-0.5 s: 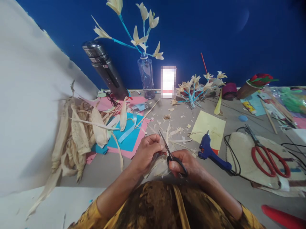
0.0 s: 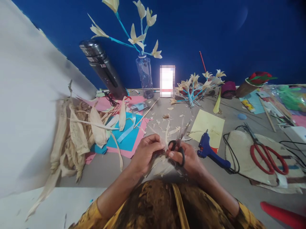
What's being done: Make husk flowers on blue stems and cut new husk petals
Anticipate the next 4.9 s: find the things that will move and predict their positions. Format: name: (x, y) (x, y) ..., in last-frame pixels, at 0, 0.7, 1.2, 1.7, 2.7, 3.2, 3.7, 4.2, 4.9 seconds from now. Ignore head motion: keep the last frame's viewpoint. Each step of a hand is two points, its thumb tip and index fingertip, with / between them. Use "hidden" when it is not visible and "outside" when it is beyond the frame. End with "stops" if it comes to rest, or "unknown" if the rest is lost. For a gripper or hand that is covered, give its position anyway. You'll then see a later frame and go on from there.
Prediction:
black-handled scissors: (178, 144) (183, 142) (188, 142) (189, 139) (178, 142) (169, 151) (172, 150) (186, 139) (175, 144)
small corn husk petal: (165, 147) (168, 146) (170, 146) (172, 142) (166, 142) (161, 135) (160, 135) (167, 143) (165, 135)
left hand: (166, 146)/(161, 148) (171, 145)/(166, 148) (170, 143)/(166, 148) (170, 143)/(170, 147) (168, 140)/(162, 143) (165, 135)/(159, 139) (163, 138)/(158, 140) (170, 145)/(167, 146) (168, 136)/(164, 140)
right hand: (167, 154)/(169, 152) (168, 149)/(171, 146) (174, 149)/(175, 146) (173, 144)/(176, 142) (170, 149)/(171, 154) (167, 160)/(170, 170) (166, 158)/(170, 165) (170, 147)/(174, 145) (172, 151)/(170, 161)

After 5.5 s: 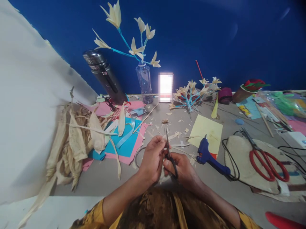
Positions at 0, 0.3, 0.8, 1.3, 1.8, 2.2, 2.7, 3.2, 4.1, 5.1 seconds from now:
black-handled scissors: (168, 153) (168, 152) (187, 143) (190, 143) (192, 143) (194, 143) (193, 143) (194, 142) (187, 133) (187, 130)
small corn husk petal: (165, 140) (164, 139) (170, 146) (174, 152) (174, 151) (174, 153) (173, 153) (173, 152) (171, 139) (171, 136)
left hand: (168, 138)/(164, 143) (168, 139)/(163, 144) (173, 146)/(168, 148) (177, 154)/(171, 157) (178, 153)/(173, 157) (176, 160)/(174, 155) (169, 151)/(171, 155) (168, 152)/(170, 155) (174, 137)/(169, 144) unknown
right hand: (162, 160)/(167, 171) (162, 161)/(169, 172) (171, 149)/(175, 147) (174, 151)/(177, 149) (175, 150)/(178, 149) (177, 149)/(179, 147) (177, 149)/(180, 147) (176, 148)/(179, 147) (170, 138)/(174, 137) unknown

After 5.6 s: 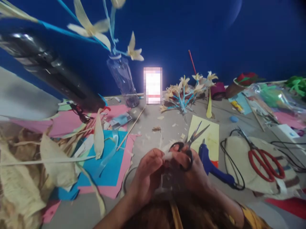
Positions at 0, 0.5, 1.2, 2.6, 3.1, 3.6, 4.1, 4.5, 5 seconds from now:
black-handled scissors: (188, 145) (185, 149) (186, 150) (178, 162) (175, 162) (183, 162) (193, 164) (197, 174) (194, 172)
small corn husk petal: (167, 156) (164, 160) (165, 162) (153, 126) (160, 117) (160, 120) stops
wide corn husk strip: (169, 211) (169, 211) (169, 211) (169, 211) (169, 211) (169, 211) (169, 211) (174, 211) (177, 225)
left hand: (163, 162)/(163, 164) (168, 162)/(164, 166) (166, 161)/(163, 168) (153, 128)/(150, 130) (158, 119)/(157, 123) (150, 120)/(151, 118) (152, 198)/(149, 194) (162, 206)/(159, 198) (157, 190)/(154, 201)
right hand: (173, 154)/(176, 159) (172, 158)/(172, 158) (170, 162)/(171, 160) (167, 183)/(168, 175) (168, 182)/(168, 175) (173, 179)/(174, 174) (179, 179)/(181, 182) (185, 192)/(188, 194) (180, 194)/(180, 180)

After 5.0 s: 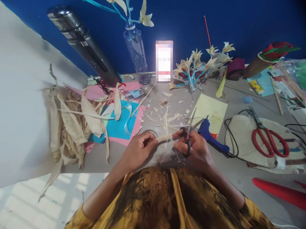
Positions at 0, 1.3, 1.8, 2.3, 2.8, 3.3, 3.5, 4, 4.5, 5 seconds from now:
black-handled scissors: (188, 131) (179, 135) (179, 138) (179, 138) (183, 135) (187, 133) (183, 135) (162, 147) (184, 120) (183, 123)
wide corn husk strip: (164, 138) (156, 133) (158, 136) (159, 136) (158, 135) (159, 132) (159, 135) (152, 121) (165, 126) (167, 128)
left hand: (158, 140)/(155, 147) (140, 128)/(141, 135) (149, 132)/(148, 140) (150, 134)/(150, 140) (145, 130)/(148, 129) (145, 132)/(149, 128) (149, 133)/(152, 136) (157, 124)/(161, 131) (163, 131)/(161, 141) (166, 134)/(163, 137)
right hand: (174, 143)/(176, 137) (172, 138)/(176, 140) (173, 141)/(176, 144) (172, 141)/(176, 143) (174, 140)/(176, 141) (175, 139)/(178, 140) (173, 140)/(175, 141) (172, 139)/(168, 143) (168, 132)/(171, 127) (169, 131)/(172, 128)

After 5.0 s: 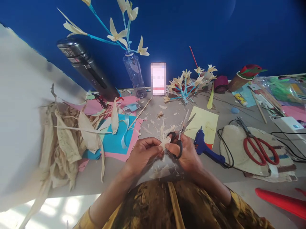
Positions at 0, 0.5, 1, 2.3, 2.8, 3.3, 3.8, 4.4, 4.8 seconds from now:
black-handled scissors: (180, 135) (179, 136) (180, 140) (185, 137) (184, 137) (184, 137) (183, 135) (182, 138) (182, 141)
wide corn husk strip: (164, 143) (163, 147) (164, 151) (166, 148) (166, 149) (167, 150) (168, 148) (166, 150) (165, 154)
left hand: (164, 147)/(161, 151) (161, 151)/(155, 152) (167, 155)/(158, 155) (168, 156)/(164, 152) (165, 154)/(162, 153) (165, 153)/(161, 153) (165, 153)/(161, 154) (164, 155)/(159, 155) (165, 160)/(160, 158)
right hand: (166, 145)/(170, 141) (168, 147)/(167, 143) (166, 150)/(169, 148) (169, 147)/(173, 144) (168, 149)/(173, 145) (169, 149)/(174, 145) (172, 148)/(171, 144) (175, 150)/(170, 149) (172, 154)/(171, 154)

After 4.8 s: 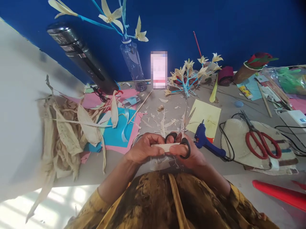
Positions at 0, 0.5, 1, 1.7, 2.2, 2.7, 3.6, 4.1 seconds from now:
black-handled scissors: (182, 135) (191, 126) (182, 128) (168, 140) (165, 144) stops
wide corn husk strip: (165, 147) (159, 132) (159, 126) (152, 123) (151, 126) stops
left hand: (165, 153)/(160, 151) (152, 139)/(156, 138) (162, 130)/(159, 134) (155, 125)/(153, 129) (153, 129)/(154, 128) (154, 129)/(155, 129) (155, 132)/(155, 132) (155, 132)/(155, 132)
right hand: (172, 147)/(171, 147) (172, 136)/(176, 134) (169, 138)/(171, 137) (172, 152)/(164, 159) (169, 156)/(164, 163) (166, 159)/(164, 162) (164, 162)/(163, 163) (163, 160)/(165, 164)

